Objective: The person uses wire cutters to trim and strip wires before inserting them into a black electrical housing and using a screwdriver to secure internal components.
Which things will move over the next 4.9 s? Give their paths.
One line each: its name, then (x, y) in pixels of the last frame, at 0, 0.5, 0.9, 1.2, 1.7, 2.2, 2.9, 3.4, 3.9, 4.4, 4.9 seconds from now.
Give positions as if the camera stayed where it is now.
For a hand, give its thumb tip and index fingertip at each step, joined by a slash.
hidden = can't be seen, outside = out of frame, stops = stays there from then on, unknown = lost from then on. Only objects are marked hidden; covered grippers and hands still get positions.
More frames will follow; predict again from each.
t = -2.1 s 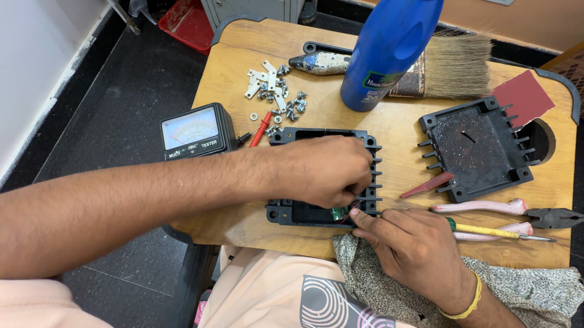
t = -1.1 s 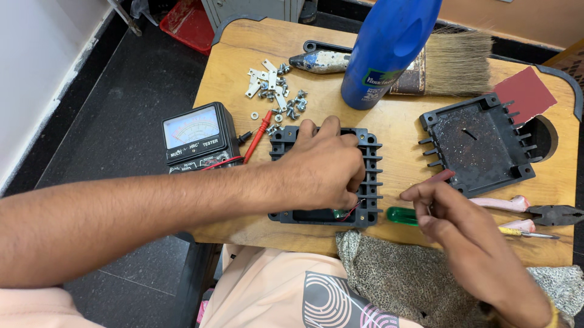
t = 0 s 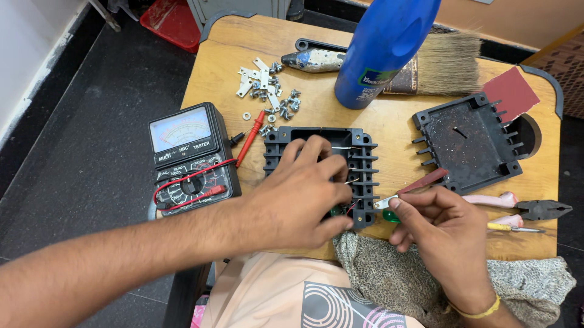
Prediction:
small flat metal terminal strip: (385, 202) (376, 203) (372, 204) (371, 205) (373, 205) (374, 207) (368, 207) (365, 206) stops
left hand: (345, 232)/(339, 205) (343, 239)/(341, 203) (344, 241)/(335, 207) (342, 240)/(335, 207) (343, 240)/(341, 205) (343, 239)/(341, 206) (340, 242)/(341, 210) (332, 235)/(339, 209) (339, 220)/(339, 206) (325, 216)/(330, 202) (334, 212)/(338, 200)
right hand: (399, 204)/(398, 200) (393, 206)/(389, 195) (384, 210)/(381, 203) (387, 212)/(381, 202) (391, 206)/(386, 204) (394, 216)/(389, 207) (384, 209)/(384, 200) (380, 200)/(393, 182) (377, 202)/(404, 190) stops

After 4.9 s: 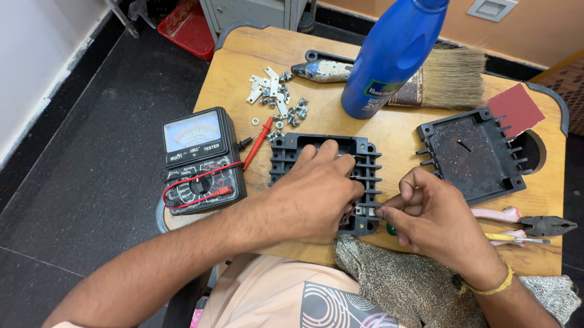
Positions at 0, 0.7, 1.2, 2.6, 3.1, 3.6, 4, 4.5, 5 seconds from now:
black finned electrical housing with wiring: (324, 184) (321, 184) (318, 184) (319, 190) (324, 183) (342, 177) (344, 172) stops
left hand: (338, 214)/(342, 203) (329, 213)/(333, 211) (328, 217)/(337, 206) (329, 254)/(338, 215) (335, 239)/(338, 184) (346, 237)/(356, 185) (287, 107)/(290, 97) (260, 89)/(263, 86) (299, 85)/(305, 85)
right hand: (379, 208)/(405, 199) (378, 217)/(399, 217) (442, 214)/(468, 211) (397, 233)/(419, 227) (390, 235)/(414, 225) (392, 228)/(414, 217) (404, 220)/(424, 219) (400, 221)/(419, 220) (404, 223)/(421, 225)

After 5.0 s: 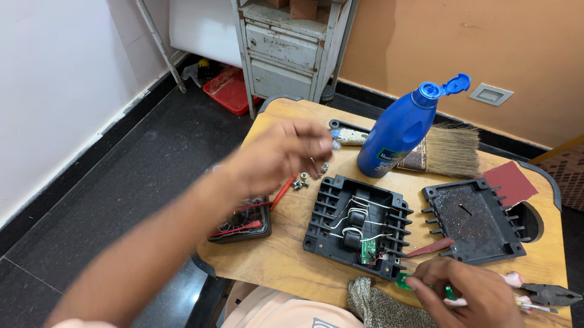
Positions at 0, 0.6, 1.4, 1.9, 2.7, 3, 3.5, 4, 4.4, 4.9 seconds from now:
small silver screw with washer: (335, 144) (398, 251) (410, 262) (406, 265) (399, 263) (398, 264) (397, 263) hidden hidden hidden
left hand: (325, 150)/(329, 150) (384, 245)/(397, 245) (389, 263)/(378, 249) (385, 253)/(373, 244) (377, 253)/(372, 245) (379, 260)/(376, 247) (372, 265)/(369, 251) (365, 268)/(358, 253) (370, 267)/(362, 251) (361, 261)/(377, 257)
right hand: (411, 281)/(427, 285) (413, 258)/(419, 235) (418, 269)/(413, 253) (416, 275)/(413, 262) (409, 272)/(404, 260) (407, 273)/(401, 260) (406, 272)/(400, 259) (407, 275)/(398, 264) (405, 274)/(398, 263) (406, 272)/(400, 257)

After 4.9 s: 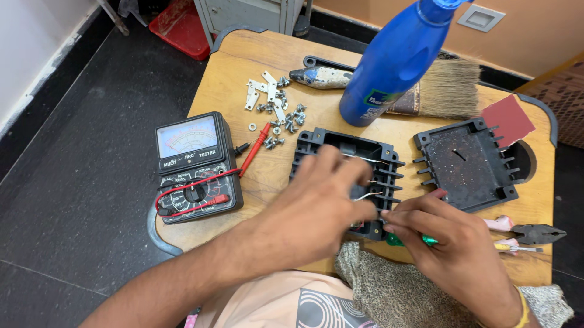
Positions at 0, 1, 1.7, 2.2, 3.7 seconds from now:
left hand: (344, 223)/(363, 217) (351, 233)/(364, 228) (361, 209)/(374, 200) (382, 208)/(376, 194) (367, 221)/(360, 214)

